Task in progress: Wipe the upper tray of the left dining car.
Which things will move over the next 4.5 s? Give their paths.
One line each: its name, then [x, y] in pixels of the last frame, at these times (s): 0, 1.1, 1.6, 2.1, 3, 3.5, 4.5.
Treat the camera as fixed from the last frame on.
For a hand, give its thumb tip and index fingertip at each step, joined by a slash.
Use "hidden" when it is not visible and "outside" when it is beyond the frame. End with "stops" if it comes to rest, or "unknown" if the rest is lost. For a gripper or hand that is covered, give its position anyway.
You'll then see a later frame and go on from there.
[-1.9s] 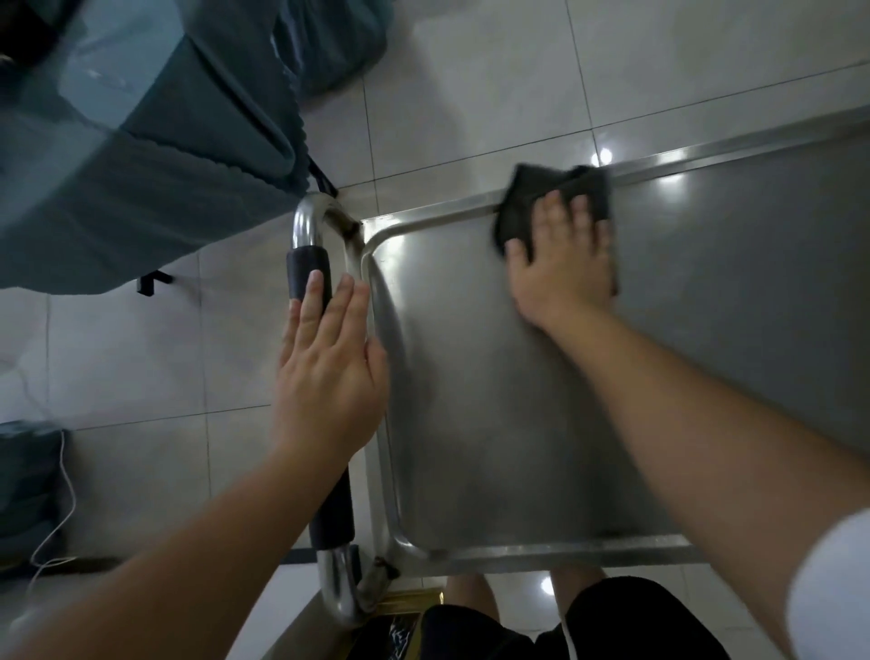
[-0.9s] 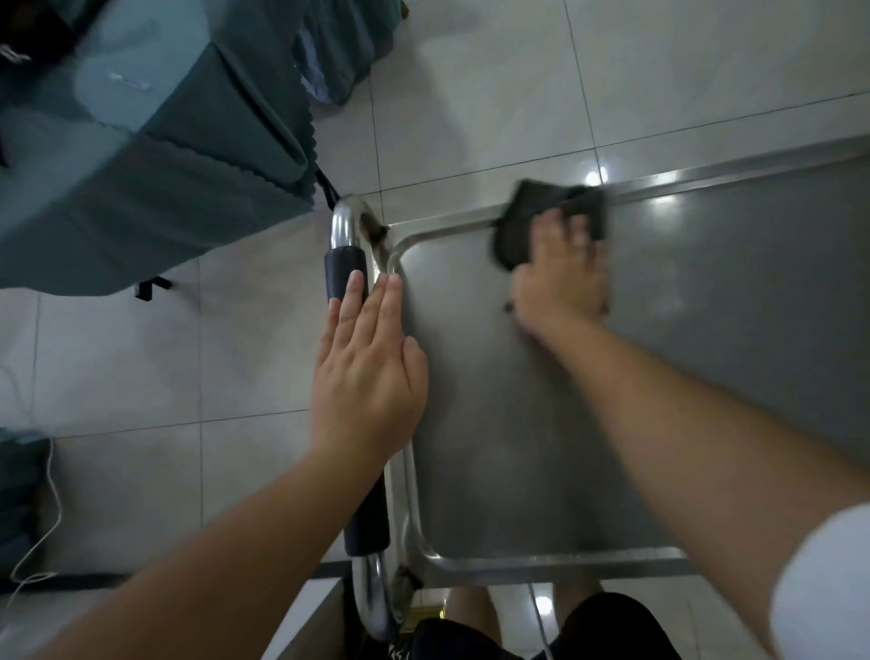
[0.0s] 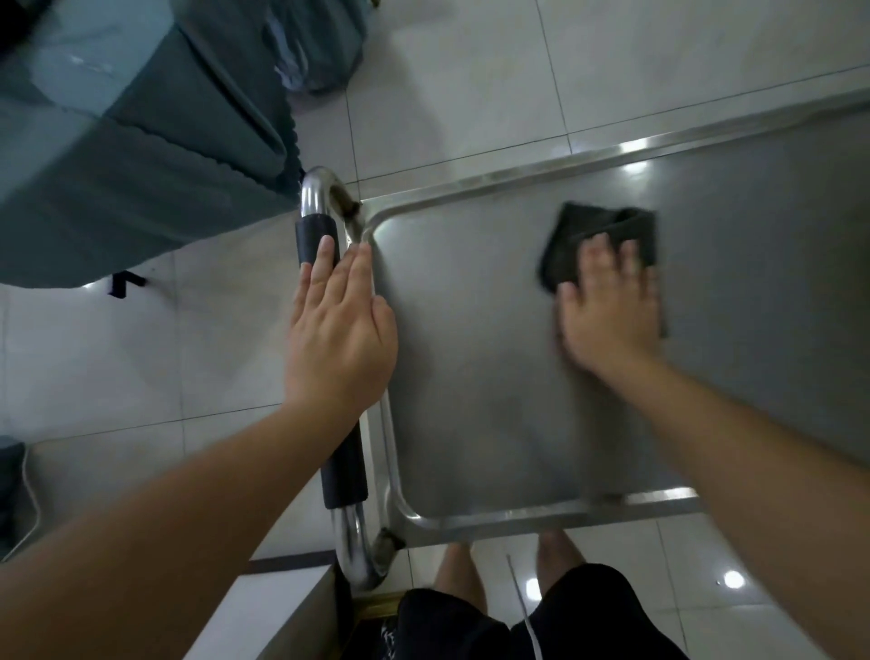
dark gray cleaning cloth: [602, 256] [457, 368] [648, 338] [419, 464] [430, 504] [717, 417] [801, 420]
left hand: [373, 291]/[356, 242] [371, 291]/[357, 242] [385, 288]/[359, 241] [390, 288]/[358, 241] [385, 283]/[349, 241] [396, 300]/[368, 246] [716, 298]/[682, 254]
right hand: [563, 289]/[587, 252] [423, 412]/[439, 362] [635, 380]/[642, 333] [387, 508]/[390, 456] [428, 565]/[418, 505] [716, 466]/[711, 411] [801, 460]/[785, 403]

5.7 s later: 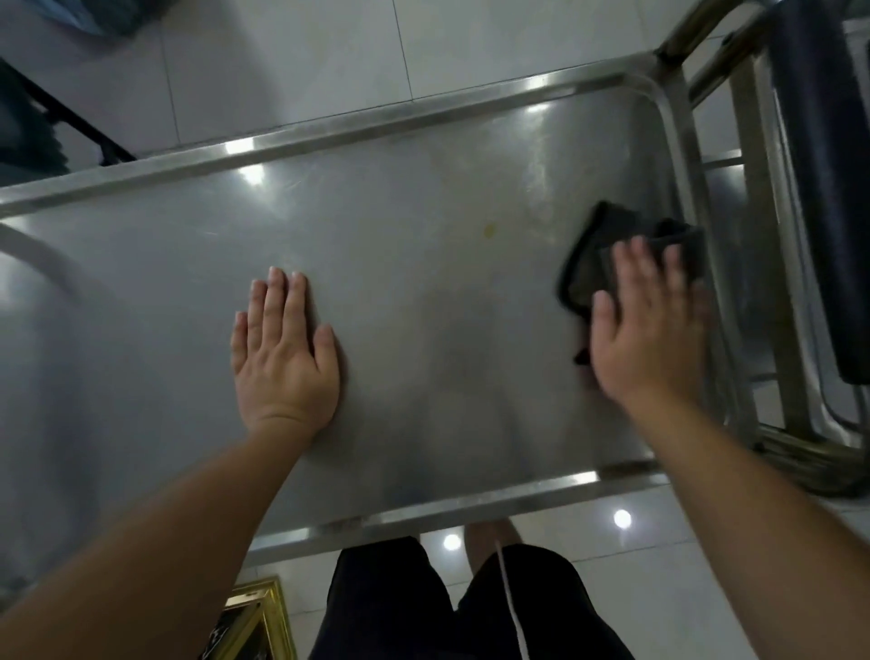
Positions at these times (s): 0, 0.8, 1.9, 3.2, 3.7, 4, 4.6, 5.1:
dark gray cleaning cloth: [629, 269] [617, 180] [508, 134] [613, 320] [550, 200] [561, 450] [452, 184] [437, 459]
left hand: [319, 326]/[286, 276] [315, 329]/[286, 277] [318, 321]/[288, 270] [320, 321]/[290, 268] [319, 322]/[289, 267] [322, 323]/[290, 268] [323, 323]/[295, 271] [215, 315]/[196, 265]
right hand: [605, 296]/[627, 249] [590, 207]/[609, 159] [481, 159]/[504, 106] [596, 345]/[601, 296] [529, 228]/[538, 176] [542, 489]/[546, 438] [419, 205]/[433, 158] [408, 488]/[416, 432]

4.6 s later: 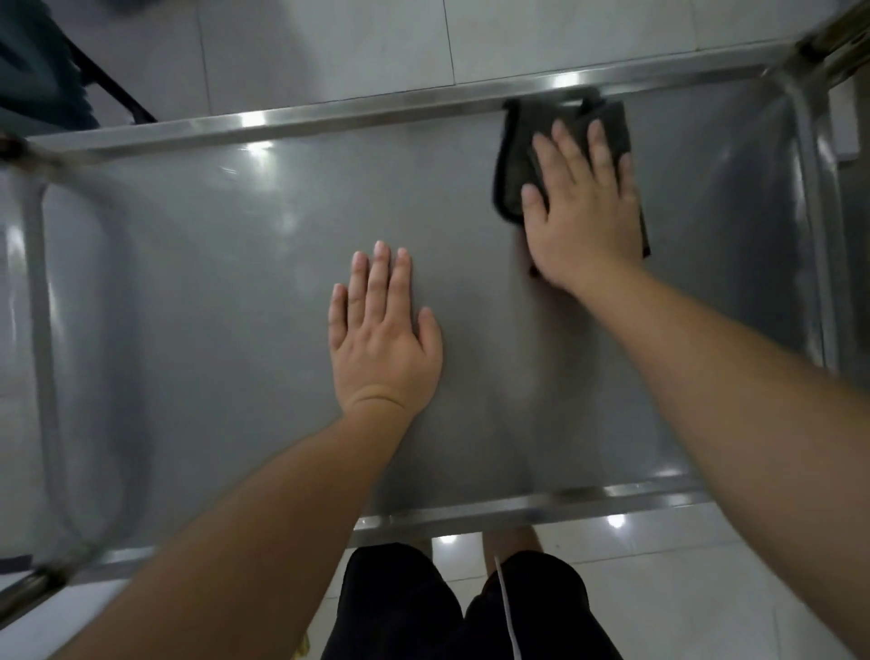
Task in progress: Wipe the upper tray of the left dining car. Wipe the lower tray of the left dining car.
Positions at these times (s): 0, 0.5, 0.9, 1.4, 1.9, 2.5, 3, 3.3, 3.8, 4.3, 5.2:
dark gray cleaning cloth: [567, 170] [536, 457] [455, 115] [456, 493] [426, 160] [452, 498] [421, 490] [464, 515] outside outside outside
left hand: [419, 309]/[392, 252] [311, 294]/[293, 239] [319, 307]/[298, 248] [319, 307]/[297, 248] [318, 306]/[298, 249] [317, 304]/[300, 247] [308, 462]/[309, 405] [319, 551]/[317, 494] outside outside outside
right hand: [531, 190]/[546, 141] [505, 485]/[509, 428] [416, 117]/[436, 67] [420, 533]/[423, 472] [381, 173]/[422, 115] [427, 534]/[420, 488] [444, 533]/[433, 491] [492, 580]/[492, 512] outside outside outside

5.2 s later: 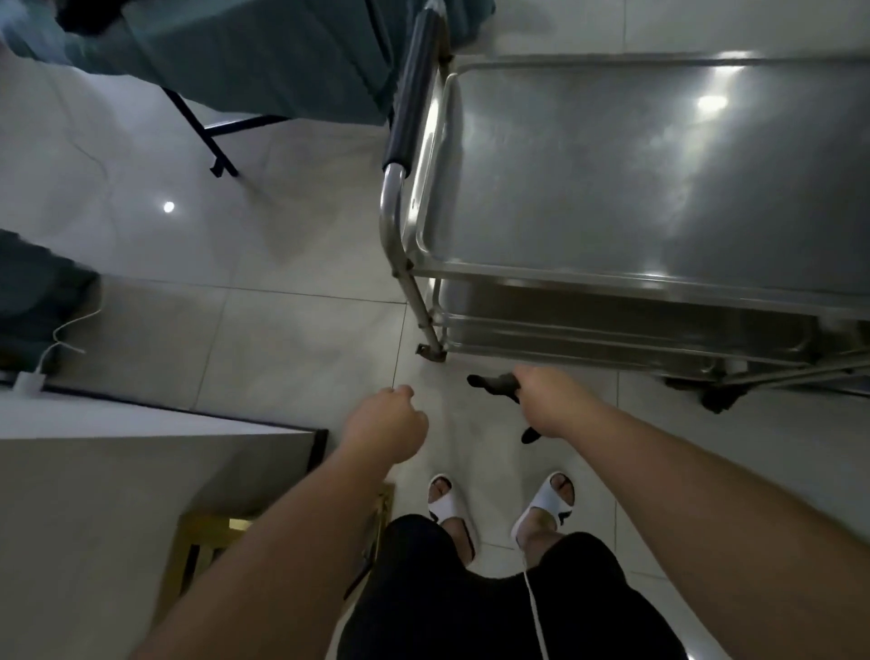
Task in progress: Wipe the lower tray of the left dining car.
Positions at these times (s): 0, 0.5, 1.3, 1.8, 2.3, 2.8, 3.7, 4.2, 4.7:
dark gray cleaning cloth: [506, 389] [477, 333] [469, 310] [544, 294] [539, 280] [474, 271] [453, 312] [586, 313] [585, 313]
left hand: [418, 410]/[409, 389] [425, 330]/[406, 312] [425, 296]/[422, 304] [421, 293]/[418, 302] [423, 298]/[424, 304] [424, 302]/[421, 309] [421, 301]/[418, 312] [421, 305]/[414, 304] [517, 341]/[515, 338]
right hand: [523, 418]/[515, 389] [487, 333]/[483, 333] [458, 313]/[454, 296] [528, 283]/[541, 268] [530, 277]/[540, 266] [464, 273]/[473, 253] [438, 320]/[435, 300] [571, 312]/[580, 290] [569, 312]/[577, 289]

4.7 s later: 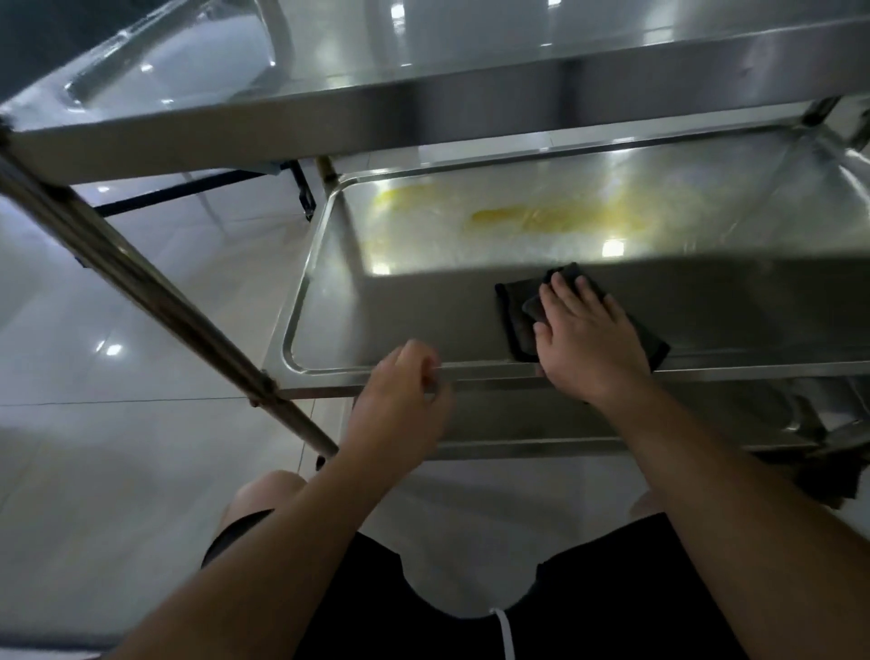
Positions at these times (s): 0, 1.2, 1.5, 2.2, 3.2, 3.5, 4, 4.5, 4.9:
dark gray cleaning cloth: [568, 317] [815, 267] [656, 275] outside [835, 320] [602, 347] [717, 312] [560, 299] [527, 360]
left hand: [443, 381]/[438, 374] [521, 313]/[496, 275] [521, 313]/[495, 277] [519, 315]/[495, 276] [526, 312]/[497, 273] [526, 311]/[498, 274] [525, 310]/[500, 271] [524, 305]/[499, 270] [411, 373]/[407, 322]
right hand: [538, 317]/[544, 281] [796, 258]/[800, 232] [636, 276]/[634, 243] [862, 238]/outside [858, 327]/[867, 335] [598, 354]/[600, 325] [696, 313]/[720, 289] [548, 300]/[546, 274] [518, 402]/[522, 376]

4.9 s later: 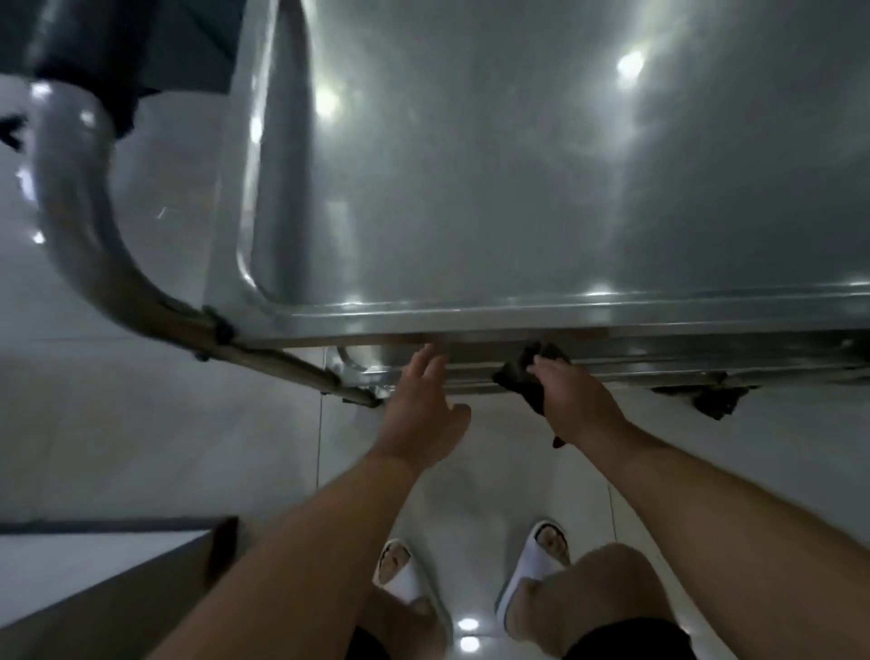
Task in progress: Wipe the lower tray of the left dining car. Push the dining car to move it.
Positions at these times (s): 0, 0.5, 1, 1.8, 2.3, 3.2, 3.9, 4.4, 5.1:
dark gray cleaning cloth: [534, 378] [329, 646] outside outside outside outside outside outside outside
left hand: [462, 407]/[450, 356] outside/[169, 572] outside outside outside outside outside outside outside
right hand: [529, 414]/[528, 386] [353, 636]/[323, 658] outside outside outside outside outside outside outside

